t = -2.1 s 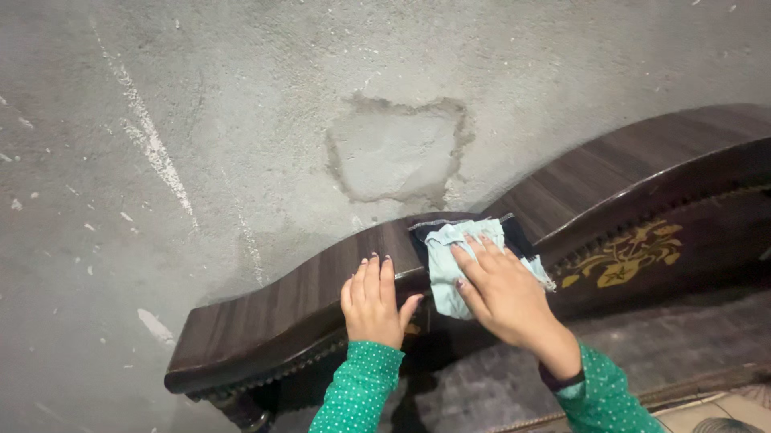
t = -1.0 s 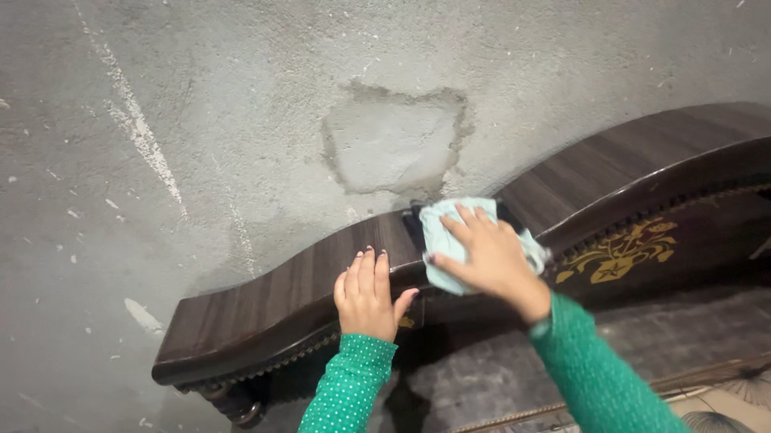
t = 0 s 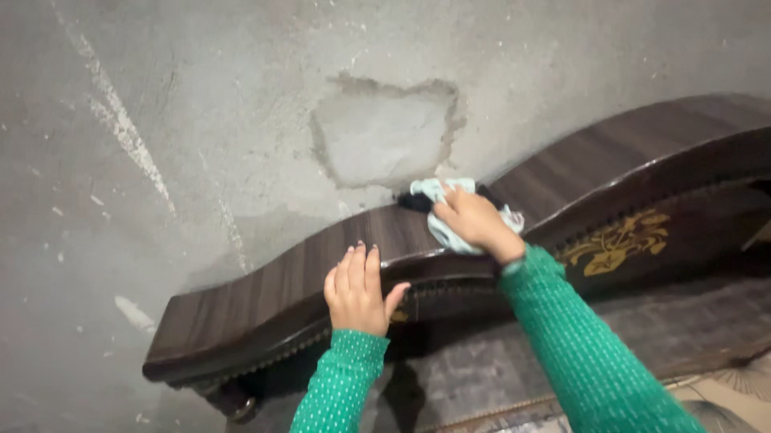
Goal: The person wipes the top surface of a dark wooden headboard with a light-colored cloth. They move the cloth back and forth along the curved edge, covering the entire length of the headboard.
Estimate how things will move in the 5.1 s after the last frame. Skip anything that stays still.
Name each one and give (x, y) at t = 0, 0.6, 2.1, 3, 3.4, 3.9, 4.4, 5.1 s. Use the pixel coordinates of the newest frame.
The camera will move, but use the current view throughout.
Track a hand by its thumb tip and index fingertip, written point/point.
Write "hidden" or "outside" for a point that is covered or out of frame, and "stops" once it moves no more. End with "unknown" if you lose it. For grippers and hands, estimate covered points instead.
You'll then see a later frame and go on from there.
light blue and dark cleaning cloth: (459, 213) (481, 253) (466, 228) (471, 243) (459, 241) (457, 257) (436, 216) (445, 240)
right hand: (438, 206)/(443, 205) (462, 269)/(458, 236) (435, 233)/(441, 196) (443, 255)/(447, 219) (432, 242)/(436, 206) (427, 273)/(425, 227) (404, 215)/(405, 194) (420, 247)/(415, 209)

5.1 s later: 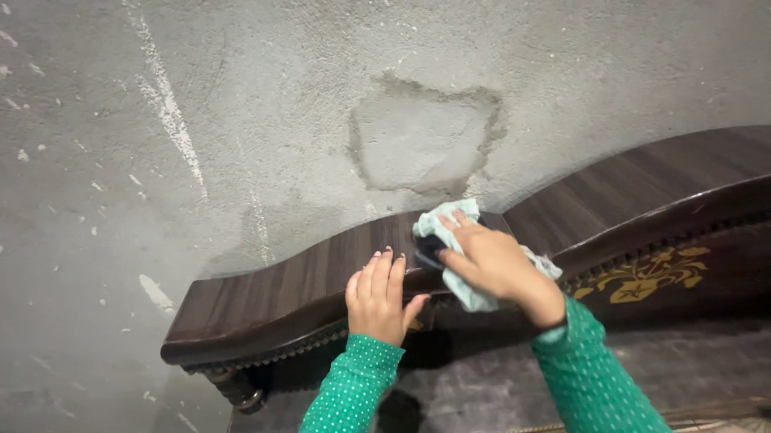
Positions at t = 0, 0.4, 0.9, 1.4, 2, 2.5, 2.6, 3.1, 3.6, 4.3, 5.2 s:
light blue and dark cleaning cloth: (472, 253) (475, 250) (475, 238) (469, 253) (454, 270) (454, 244) (455, 266) (448, 244) (479, 256) (444, 254) (367, 267)
left hand: (424, 296)/(399, 257) (424, 294)/(399, 257) (425, 296)/(399, 259) (426, 295)/(400, 258) (417, 300)/(399, 257) (422, 295)/(401, 258) (422, 297)/(399, 257) (422, 295)/(399, 259) (423, 297)/(400, 258) (505, 278)/(486, 228) (406, 254)/(390, 234)
right hand: (446, 257)/(444, 217) (443, 252)/(449, 214) (446, 235)/(450, 202) (439, 258)/(440, 215) (422, 288)/(426, 244) (428, 244)/(431, 209) (435, 282)/(430, 238) (421, 244)/(427, 214) (469, 236)/(474, 204) (515, 207)/(510, 200) (509, 226)/(513, 221)

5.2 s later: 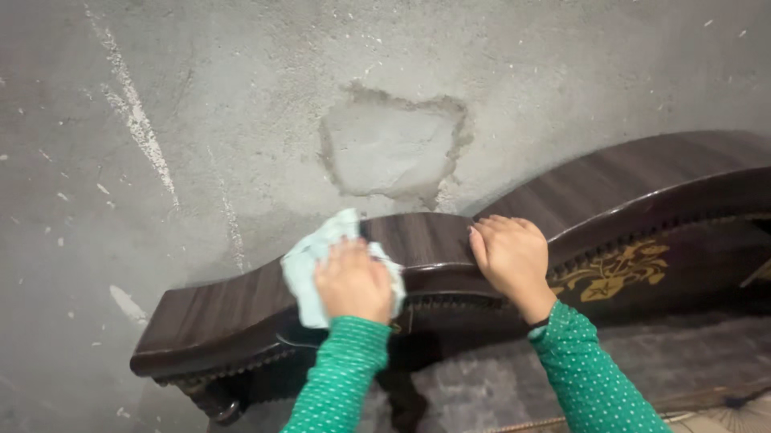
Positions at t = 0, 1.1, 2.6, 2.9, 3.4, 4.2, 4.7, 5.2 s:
light blue and dark cleaning cloth: (337, 273) (200, 323) (333, 269) (329, 265) (234, 294) (242, 289) (238, 284) (319, 267)
left hand: (375, 260)/(360, 240) (229, 307)/(222, 291) (367, 263)/(353, 226) (344, 254)/(346, 223) (271, 273)/(253, 259) (242, 290)/(235, 270) (252, 280)/(238, 288) (317, 264)/(296, 249)

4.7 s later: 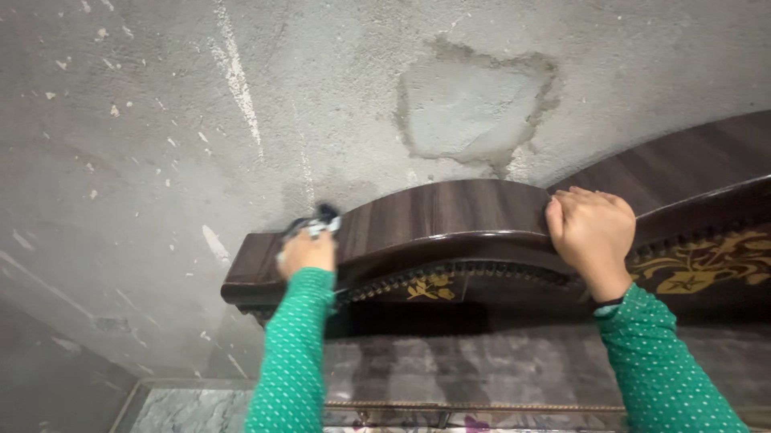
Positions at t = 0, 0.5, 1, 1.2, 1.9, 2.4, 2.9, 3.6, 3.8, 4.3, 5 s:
light blue and dark cleaning cloth: (312, 233) (388, 224) (266, 237) (301, 231) (340, 217) (294, 242) (485, 222) (285, 264) (321, 255) (430, 226) (281, 256)
left hand: (324, 231)/(311, 237) (387, 220)/(367, 205) (267, 236)/(241, 228) (314, 229)/(298, 236) (334, 225)/(337, 238) (300, 244)/(284, 250) (507, 245)/(482, 205) (283, 273)/(260, 262) (324, 261)/(302, 249) (434, 240)/(411, 217) (283, 257)/(268, 251)
right hand: (555, 197)/(557, 200) (552, 198)/(556, 200) (552, 200)/(556, 196) (553, 198)/(556, 196) (555, 199)/(558, 200) (554, 200)/(558, 204) (556, 198)/(560, 203) (560, 201)/(559, 204) (556, 198)/(560, 202) (563, 207)/(559, 213) (564, 211)/(567, 221)

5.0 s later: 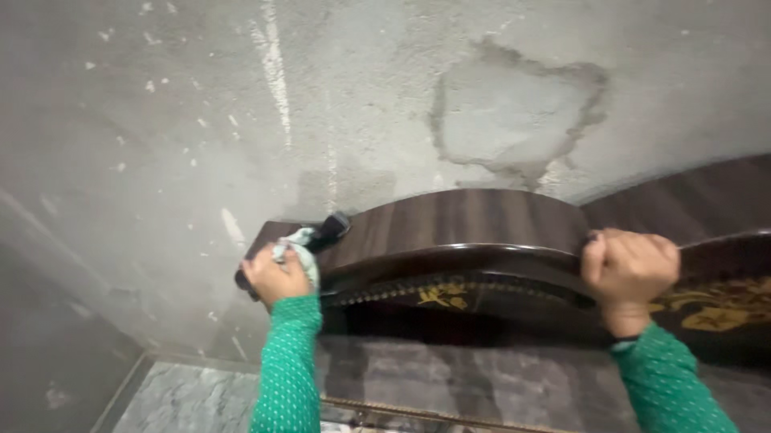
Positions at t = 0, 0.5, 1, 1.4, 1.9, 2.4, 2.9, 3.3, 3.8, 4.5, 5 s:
light blue and dark cleaning cloth: (301, 249) (540, 223) (380, 244) (314, 250) (514, 221) (447, 231) (251, 250) (336, 250) (509, 227) (537, 208) (559, 194)
left hand: (303, 251)/(289, 243) (575, 241)/(554, 211) (366, 251)/(353, 231) (309, 255)/(291, 246) (548, 234)/(527, 209) (433, 242)/(424, 218) (240, 253)/(236, 264) (355, 249)/(340, 231) (573, 240)/(551, 216) (462, 201)/(458, 179) (512, 240)/(488, 188)
right hand: (601, 235)/(602, 245) (603, 235)/(602, 242) (600, 243)/(596, 245) (598, 243)/(596, 250) (600, 243)/(598, 245) (596, 246)/(594, 252) (598, 252)/(595, 257) (596, 243)/(592, 252) (594, 251)/(594, 249) (490, 221)/(526, 192) (533, 210)/(537, 187)

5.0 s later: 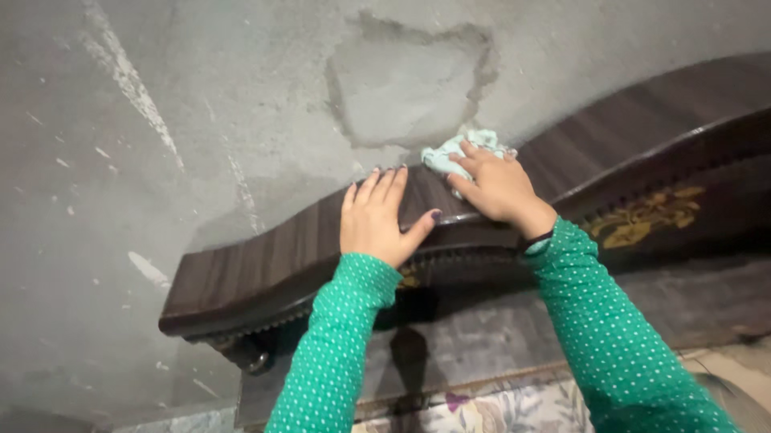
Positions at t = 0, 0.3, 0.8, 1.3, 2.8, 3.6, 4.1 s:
light blue and dark cleaning cloth: (471, 159) (491, 189) (480, 194) (483, 181) outside (667, 123) (761, 67)
left hand: (435, 216)/(401, 169) (444, 250)/(419, 185) (440, 252)/(415, 190) (432, 258)/(418, 190) (436, 248)/(420, 183) (439, 251)/(420, 190) (439, 249)/(416, 192)
right hand: (450, 180)/(450, 155) (495, 225)/(482, 199) (458, 216)/(472, 173) (488, 197)/(478, 179) outside (657, 121)/(687, 117) (750, 58)/outside

